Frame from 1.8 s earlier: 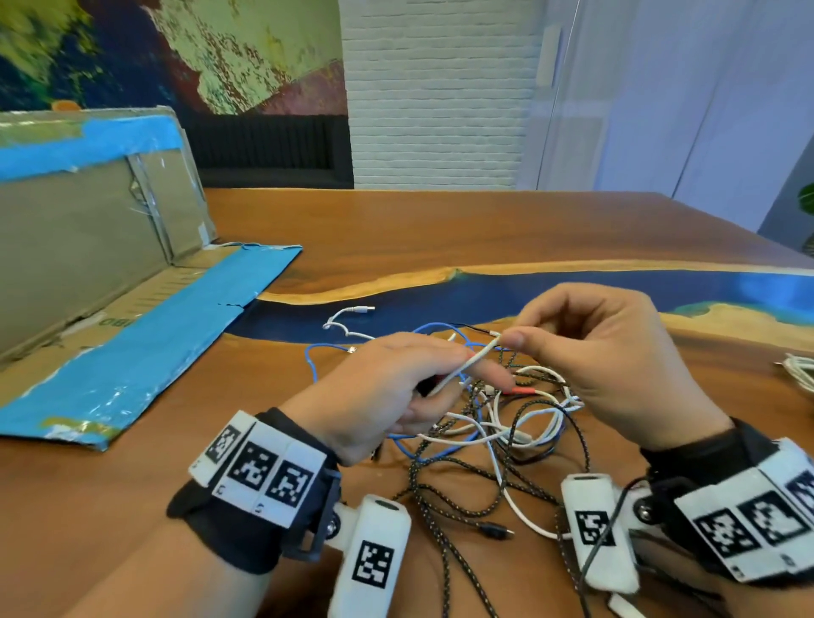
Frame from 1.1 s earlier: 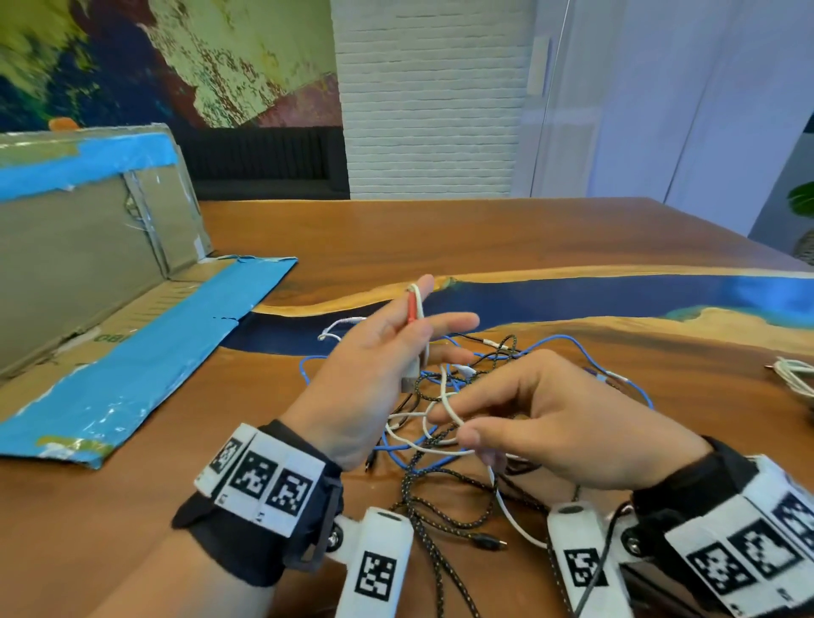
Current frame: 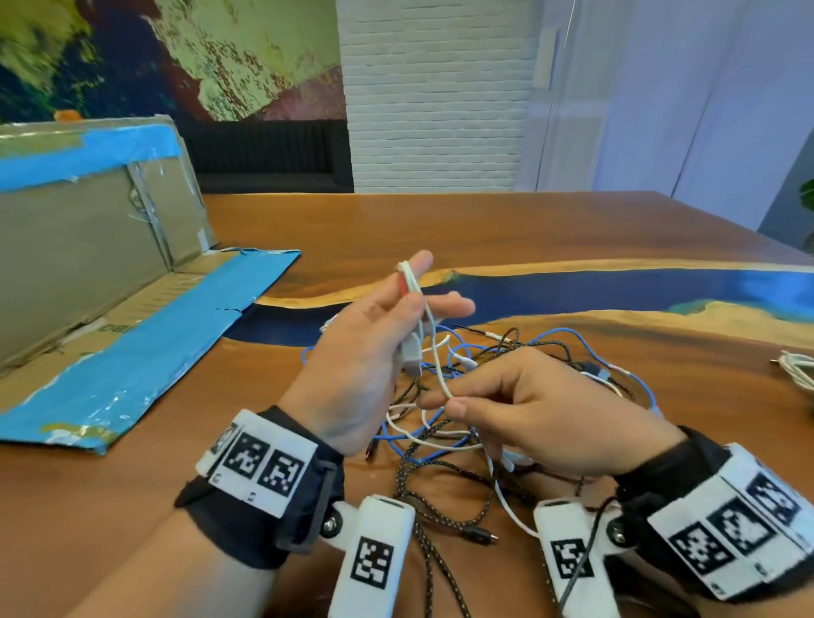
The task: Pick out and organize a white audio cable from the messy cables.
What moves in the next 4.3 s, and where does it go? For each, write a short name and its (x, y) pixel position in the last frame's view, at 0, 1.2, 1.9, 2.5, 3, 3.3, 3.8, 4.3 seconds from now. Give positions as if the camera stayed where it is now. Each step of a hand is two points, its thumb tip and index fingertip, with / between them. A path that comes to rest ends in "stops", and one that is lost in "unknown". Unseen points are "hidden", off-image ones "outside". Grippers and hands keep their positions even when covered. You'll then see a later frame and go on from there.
white cable with red ends: (417, 312) (403, 323) (463, 358) (406, 292) (428, 309) (399, 296) (466, 401) (462, 392)
left hand: (419, 292)/(434, 253) (379, 270)/(395, 306) (461, 336)/(473, 396) (362, 262)/(401, 278) (389, 282)/(420, 314) (357, 264)/(376, 291) (458, 378)/(457, 405) (457, 368)/(440, 423)
right hand: (448, 402)/(421, 410) (512, 323)/(487, 310) (486, 334)/(483, 333) (492, 359)/(462, 350) (484, 352)/(471, 279) (492, 322)/(465, 297) (458, 386)/(473, 393) (458, 408)/(477, 403)

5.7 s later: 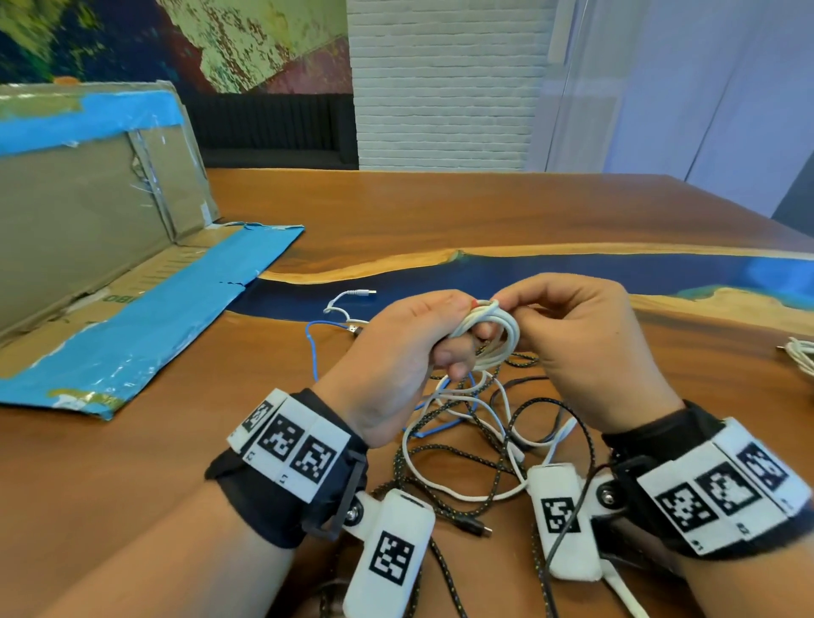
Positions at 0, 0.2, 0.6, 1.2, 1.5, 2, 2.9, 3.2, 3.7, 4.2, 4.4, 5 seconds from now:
white cable with red ends: (488, 331) (468, 320) (465, 322) (482, 297) (487, 302) (477, 298) (474, 294) (476, 307) (474, 304) (581, 219) (684, 207) (754, 339)
left hand: (459, 298)/(483, 341) (439, 288)/(463, 326) (444, 295)/(473, 336) (464, 304)/(480, 275) (463, 307)/(479, 271) (457, 310)/(473, 272) (462, 320)/(474, 278) (456, 316)/(471, 282) (452, 312)/(459, 273) (441, 308)/(446, 280) (459, 298)/(466, 305) (408, 333)/(417, 325)
right hand: (505, 310)/(489, 310) (493, 311)/(475, 304) (466, 338)/(476, 320) (485, 307)/(502, 294) (498, 303)/(508, 288) (486, 307)/(492, 288) (489, 307)/(488, 269) (485, 317)/(477, 280) (491, 313)/(484, 276) (599, 232)/(599, 195) (696, 211)/(693, 185) (759, 323)/(758, 324)

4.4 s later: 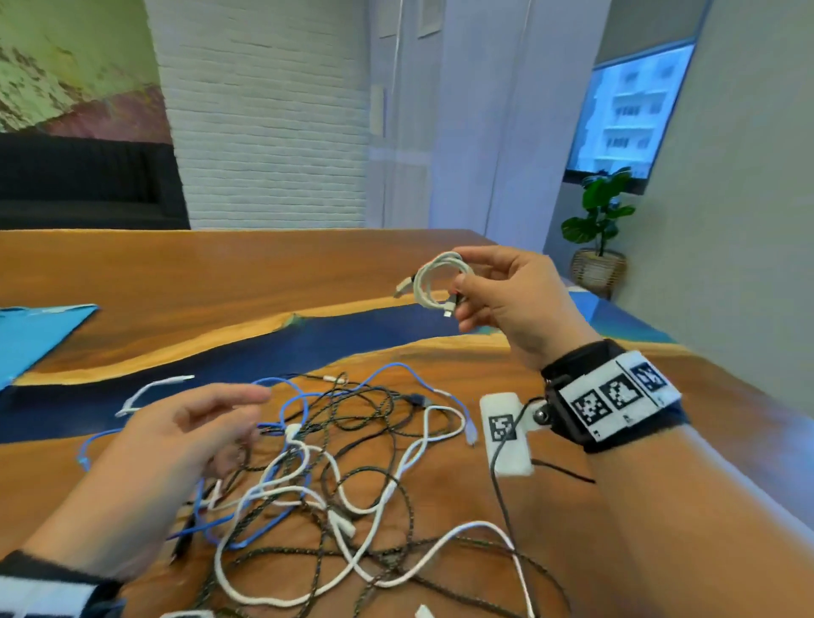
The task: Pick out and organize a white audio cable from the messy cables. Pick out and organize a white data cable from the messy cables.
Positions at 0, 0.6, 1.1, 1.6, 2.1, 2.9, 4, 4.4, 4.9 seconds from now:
white cable with red ends: (440, 282) (528, 364) (513, 367) stops
white data cable: (356, 491) (356, 491) (356, 491) (356, 491) (274, 359) (304, 378) (273, 387) (256, 332) (272, 319)
left hand: (259, 389)/(273, 391) (226, 424)/(240, 410) (257, 406)/(277, 406) (241, 404)/(262, 409) (173, 353)/(189, 380) (255, 400)/(288, 384) (271, 386)/(300, 459) (113, 327)/(189, 353) (32, 324)/(109, 349)
right hand: (454, 281)/(450, 261) (525, 350)/(526, 350) (532, 336)/(525, 336) (294, 521)/(241, 478) (313, 319)/(304, 305) (292, 392)/(276, 354) (284, 398)/(261, 387) (338, 360)/(321, 346) (415, 315)/(396, 298)

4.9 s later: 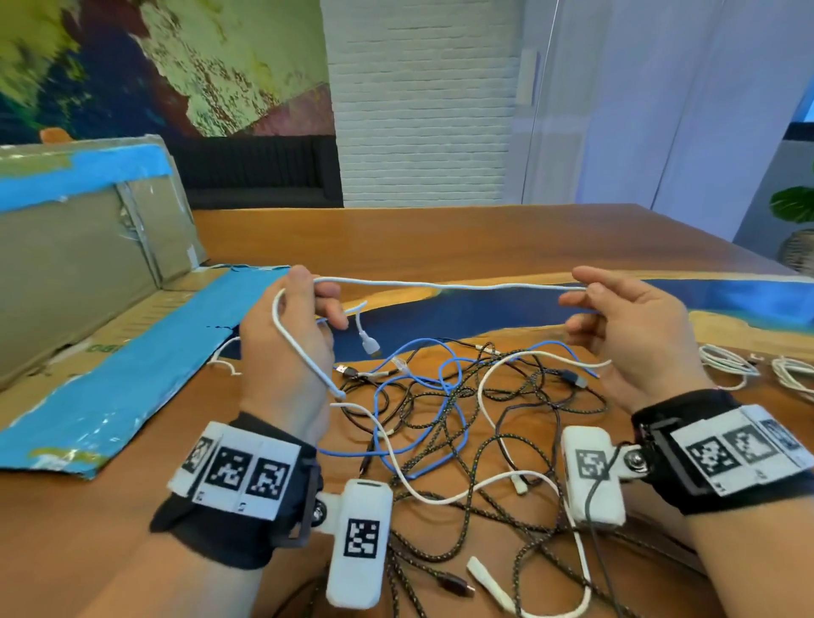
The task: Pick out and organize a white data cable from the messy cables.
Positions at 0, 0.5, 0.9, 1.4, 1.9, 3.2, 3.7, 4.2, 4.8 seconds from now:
white data cable: (432, 285) (406, 339) (472, 328) (425, 356) (482, 294) (455, 372) (400, 345) (442, 377) (424, 294)
left hand: (288, 267)/(333, 291) (443, 341)/(441, 336) (372, 335)/(411, 300) (414, 346)/(425, 331) (389, 332)/(419, 345) (441, 369)/(481, 381) (387, 303)/(428, 295) (447, 344)/(480, 410) (328, 281)/(364, 261)
right hand: (595, 288)/(575, 268) (455, 367)/(428, 338) (540, 306)/(521, 290) (438, 371)/(434, 276) (526, 299)/(510, 290) (476, 354)/(468, 345) (442, 401)/(437, 419) (468, 357)/(486, 361) (475, 342)/(455, 317)

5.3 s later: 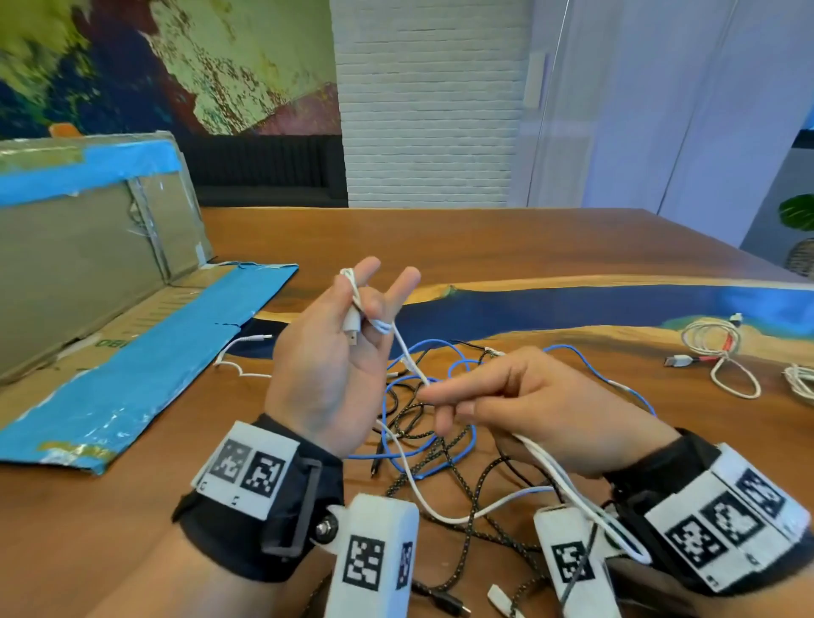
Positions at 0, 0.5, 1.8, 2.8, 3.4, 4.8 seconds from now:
white data cable: (401, 347) (541, 345) (405, 294) (439, 324) (421, 305) (456, 351)
left hand: (339, 277)/(375, 264) (477, 364)/(503, 409) (361, 271)/(420, 271) (448, 334)/(483, 347) (399, 287)/(465, 285) (434, 319)/(459, 375)
right hand: (468, 402)/(427, 391) (564, 288)/(510, 291) (497, 321)/(470, 339) (453, 397)/(469, 423) (499, 337)/(477, 335) (472, 359)/(441, 350)

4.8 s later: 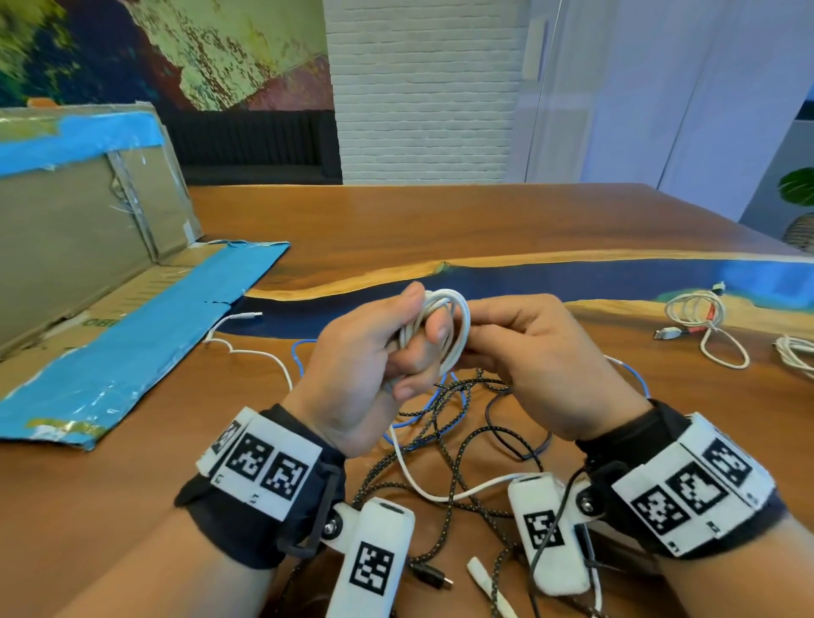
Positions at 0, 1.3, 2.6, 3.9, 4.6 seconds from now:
white data cable: (443, 321) (436, 317) (438, 321) (453, 317) (807, 201)
left hand: (419, 287)/(444, 343) (407, 292)/(418, 318) (408, 291)/(434, 314) (397, 288)/(434, 294) (406, 308)/(432, 316)
right hand: (460, 330)/(428, 321) (467, 318)/(462, 301) (448, 331)/(424, 331) (468, 323)/(463, 311) outside

